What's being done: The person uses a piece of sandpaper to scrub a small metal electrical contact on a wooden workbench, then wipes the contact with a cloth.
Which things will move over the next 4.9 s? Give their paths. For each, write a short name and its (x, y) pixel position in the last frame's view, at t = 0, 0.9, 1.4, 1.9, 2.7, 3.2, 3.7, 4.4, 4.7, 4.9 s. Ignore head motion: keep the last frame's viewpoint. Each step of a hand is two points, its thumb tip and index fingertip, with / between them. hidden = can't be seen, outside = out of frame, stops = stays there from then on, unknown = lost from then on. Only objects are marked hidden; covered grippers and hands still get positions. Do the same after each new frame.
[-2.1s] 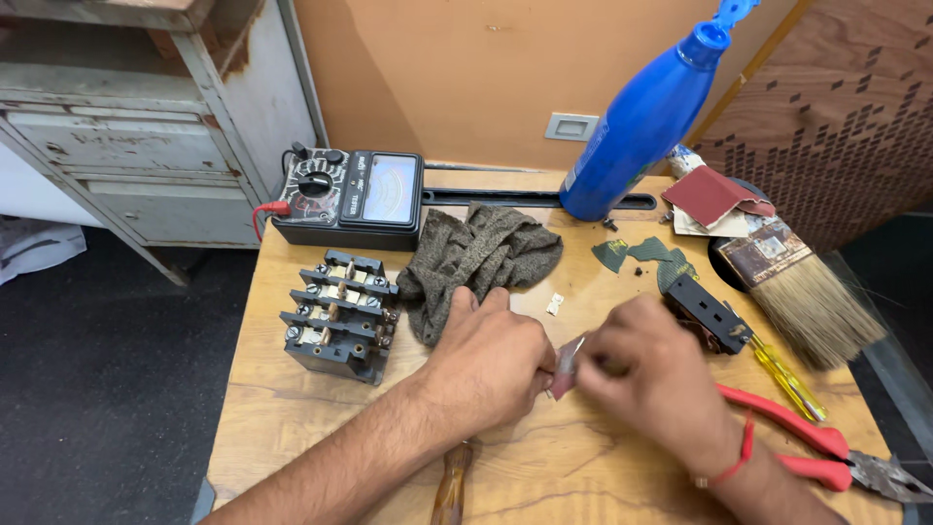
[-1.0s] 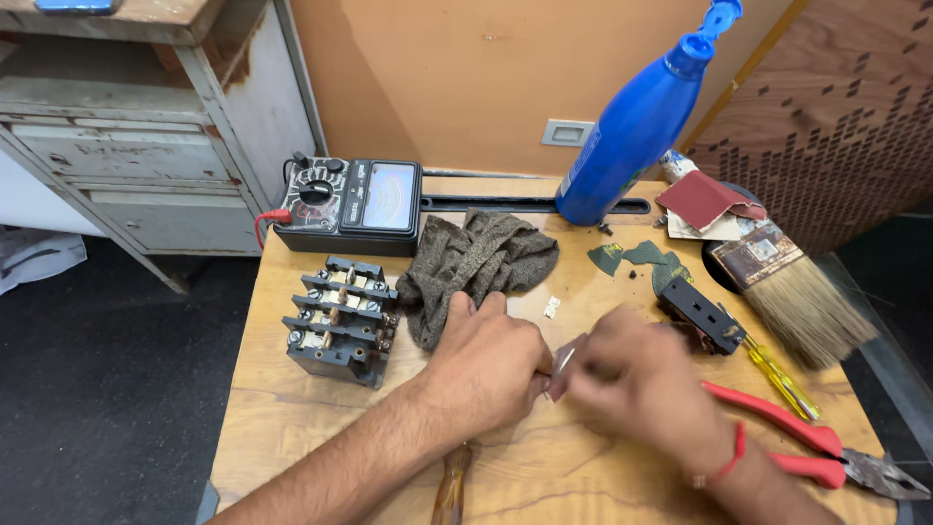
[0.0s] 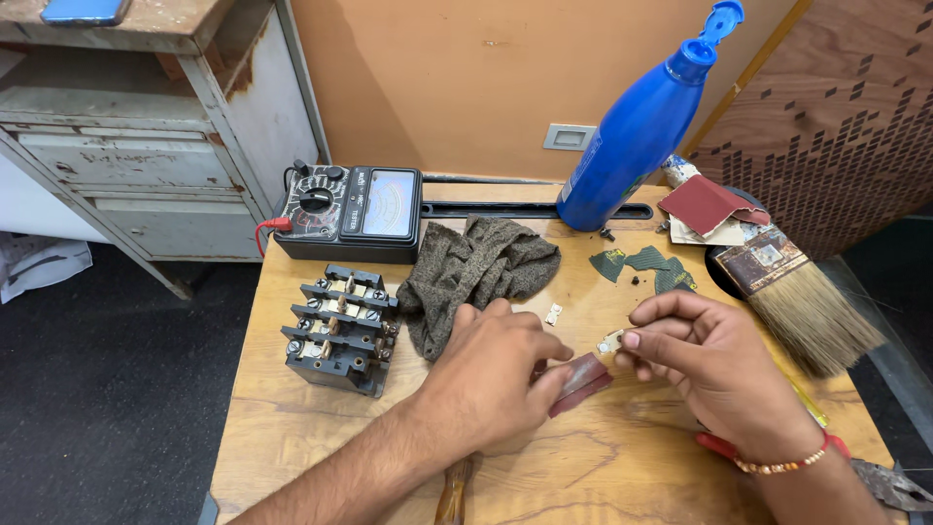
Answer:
small metal electrical contact: (611, 343) (598, 335) (584, 319) (595, 321) (600, 337) hidden hidden hidden hidden hidden
worn folded maroon sandpaper piece: (580, 384) (576, 381) (573, 380) (625, 356) (632, 354) (593, 371) (574, 377) (574, 379) (576, 344) (564, 351)
left hand: (566, 377)/(564, 369) (598, 351)/(598, 346) (579, 329)/(588, 337) (579, 327)/(588, 330) (584, 331)/(598, 346) (585, 336)/(592, 356) (572, 332)/(582, 338) (578, 330)/(591, 337) (572, 316)/(583, 321) (565, 309)/(576, 309)
right hand: (642, 335)/(636, 320) (621, 354)/(622, 339) (595, 393)/(591, 357) (637, 346)/(616, 324) (639, 328)/(627, 294) (610, 323)/(620, 316) (589, 326)/(603, 317) (596, 307)/(607, 304) (599, 297)/(618, 305) (586, 293)/(603, 285)

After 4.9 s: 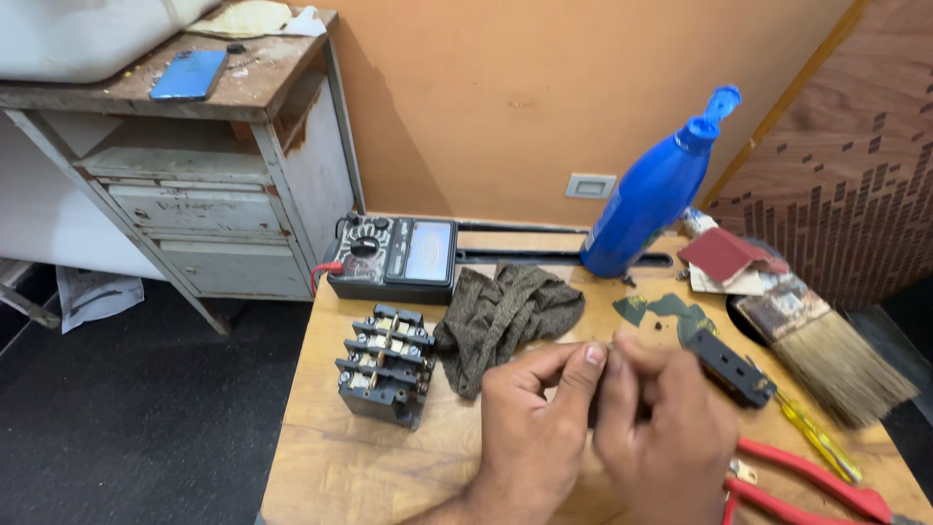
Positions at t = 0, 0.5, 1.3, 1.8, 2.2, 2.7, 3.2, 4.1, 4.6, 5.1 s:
small metal electrical contact: hidden (609, 342) hidden hidden (613, 362) (619, 364) (623, 360) (632, 363) (630, 368) (640, 366)
worn folded maroon sandpaper piece: (598, 394) (665, 371) (623, 405) (600, 411) (612, 391) (618, 389) (619, 389) (627, 399) (627, 398) (639, 396)
left hand: (599, 354)/(609, 354) (589, 338)/(612, 348) (609, 367)/(624, 370) (603, 368)/(614, 373) (601, 367)/(607, 366) (604, 365)/(612, 368) (609, 369)/(620, 364) (608, 371)/(623, 368) (611, 374)/(625, 368) (619, 380)/(633, 368)
right hand: (619, 339)/(635, 333) (698, 336)/(699, 307) (630, 357)/(642, 355) (625, 353)/(643, 355) (630, 339)/(649, 348) (643, 338)/(662, 347) (646, 341)/(668, 354) (657, 356)/(677, 360) (650, 351)/(669, 357) (668, 351)/(684, 356)

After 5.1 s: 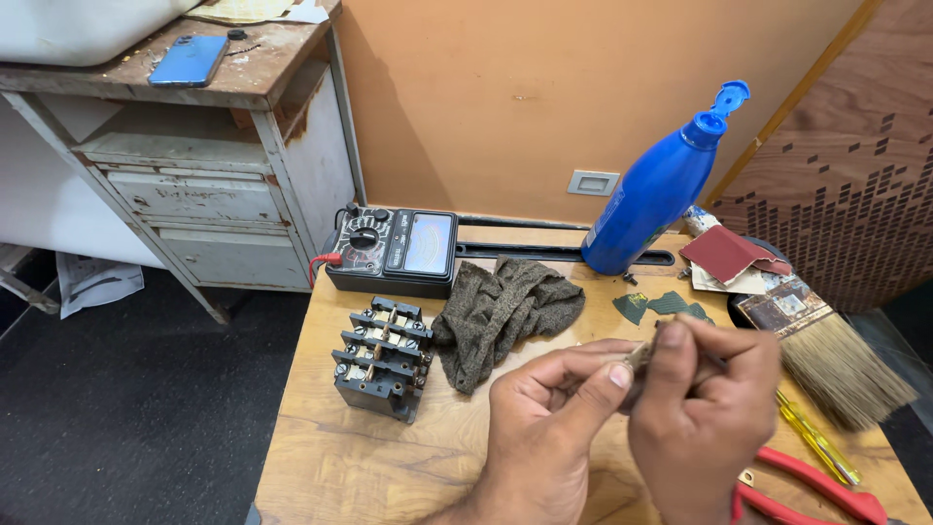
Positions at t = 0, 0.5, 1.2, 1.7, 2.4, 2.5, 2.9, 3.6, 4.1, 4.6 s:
small metal electrical contact: (639, 357) (629, 359) (626, 348) (629, 360) (636, 380) (640, 390) (639, 382) (629, 386) stops
worn folded maroon sandpaper piece: (637, 388) (622, 398) (601, 412) (606, 406) (671, 361) (697, 370) (644, 422) (639, 413) (622, 417) (690, 433)
left hand: (618, 372)/(632, 360) (610, 365)/(622, 364) (607, 369)/(620, 359) (605, 367)/(609, 379) (608, 375)/(611, 374) (606, 386)/(613, 383) (621, 386)/(618, 377) (629, 390)/(621, 369) (622, 389)/(624, 369) (622, 385)/(617, 368)
right hand: (667, 342)/(683, 348) (648, 351)/(669, 358) (645, 358)/(666, 355) (627, 353)/(648, 348) (686, 306)/(680, 313) (723, 318)/(696, 309) (654, 397)/(646, 372) (666, 356)/(667, 344) (655, 354)/(665, 346) (717, 373)/(714, 370)

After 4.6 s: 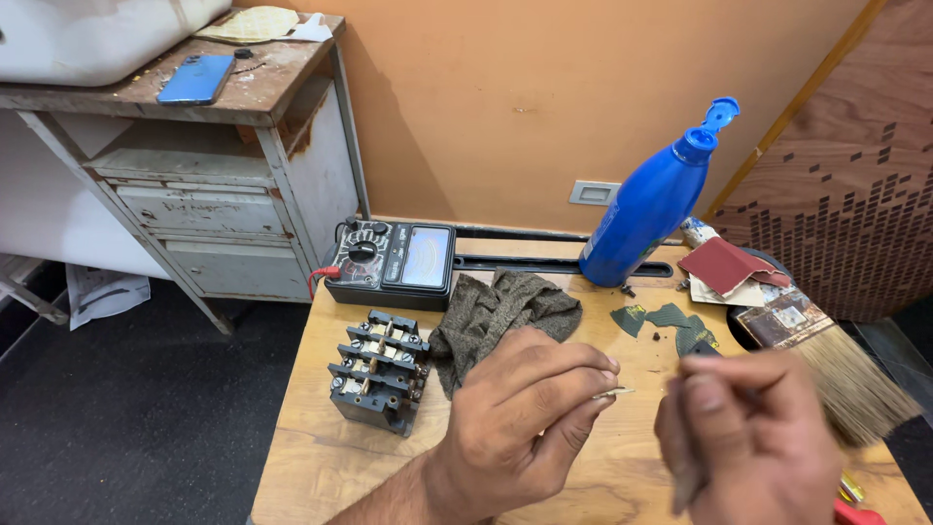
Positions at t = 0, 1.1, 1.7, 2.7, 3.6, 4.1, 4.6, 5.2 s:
small metal electrical contact: (612, 392) hidden (634, 411) hidden (636, 421) (633, 412) hidden hidden
worn folded maroon sandpaper piece: (681, 445) (621, 420) (678, 465) (648, 418) (687, 463) (649, 459) (635, 427) (618, 392)
left hand: (608, 397)/(601, 380) (609, 401)/(608, 393) (604, 407)/(619, 395) (624, 449)/(631, 437) (622, 427)/(616, 412) (633, 421)/(635, 389) (621, 413)/(616, 391) (592, 432)/(608, 413)
right hand: (706, 385)/(704, 382) (651, 343)/(651, 348) (671, 398)/(652, 404) (651, 367)/(659, 341) (676, 398)/(662, 383) (648, 415)/(653, 401) (650, 377)/(633, 357) (619, 340)/(614, 325)

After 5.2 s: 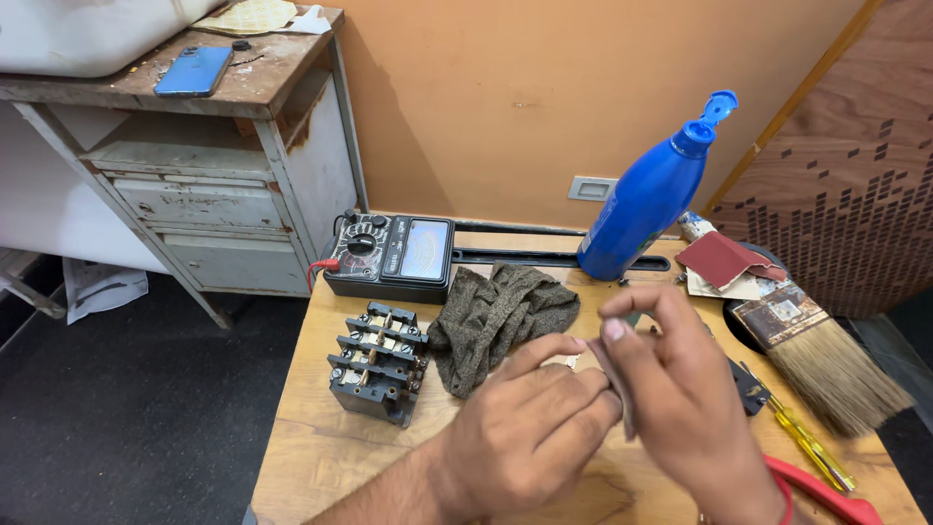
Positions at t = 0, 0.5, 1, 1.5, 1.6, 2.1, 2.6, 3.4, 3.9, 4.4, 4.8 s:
small metal electrical contact: hidden hidden (508, 266) hidden hidden hidden hidden hidden hidden (569, 299) (578, 313)
worn folded maroon sandpaper piece: (615, 385) (619, 379) (615, 430) stops
dark grey-brown cloth: (499, 316) (499, 316) (499, 316) (574, 293) (557, 302) (566, 315) (573, 330) (579, 351) (580, 354) (614, 267) (494, 270)
left hand: (590, 425)/(606, 405) (595, 421)/(617, 402) (501, 283)/(509, 273) (535, 310)/(541, 314) (538, 317)/(543, 319) (552, 324)/(558, 311) (567, 333)/(560, 328) (556, 322)/(551, 309) (559, 330)/(558, 321) (553, 317)/(564, 318) (537, 334)/(551, 308)
right hand: (616, 334)/(612, 319) (617, 335)/(616, 323) (586, 331)/(581, 310) (590, 306)/(596, 288) (569, 317)/(564, 280) (565, 296)/(566, 277) (587, 316)/(570, 290) (574, 328)/(570, 302) (590, 317)/(579, 298) (629, 245)/(637, 221) (563, 266)/(555, 213)

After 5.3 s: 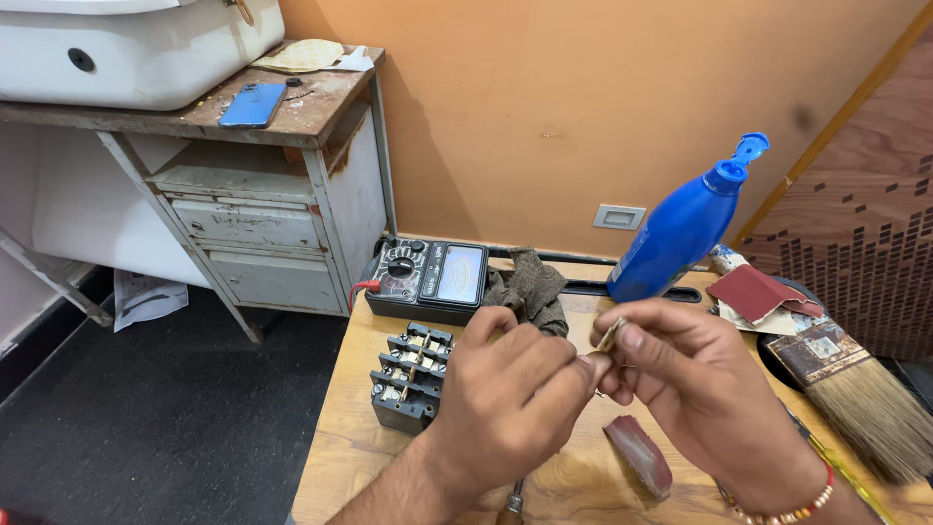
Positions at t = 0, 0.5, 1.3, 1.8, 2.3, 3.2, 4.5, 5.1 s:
small metal electrical contact: (609, 334) (584, 340) (506, 401) (498, 404) (484, 402) (486, 389) stops
black contactor block with terminals: (413, 378) (413, 378) (435, 390) (452, 397) (454, 399) (466, 389) (497, 387) (497, 387)
small metal terminal screw: hidden hidden hidden hidden hidden hidden (667, 386) (700, 429)
left hand: (599, 369)/(585, 367) (459, 441)/(446, 324) (450, 444)/(432, 323) (473, 446)/(450, 343) (477, 443)/(456, 343) (478, 443)/(458, 330) outside/(698, 499) (693, 450)/(704, 420)
right hand: (638, 337)/(607, 326) (600, 351)/(585, 328) (530, 396)/(553, 382) (517, 396)/(552, 386) (489, 397)/(543, 378) (707, 366)/(720, 359) (688, 393)/(734, 399) (718, 436)/(778, 430)

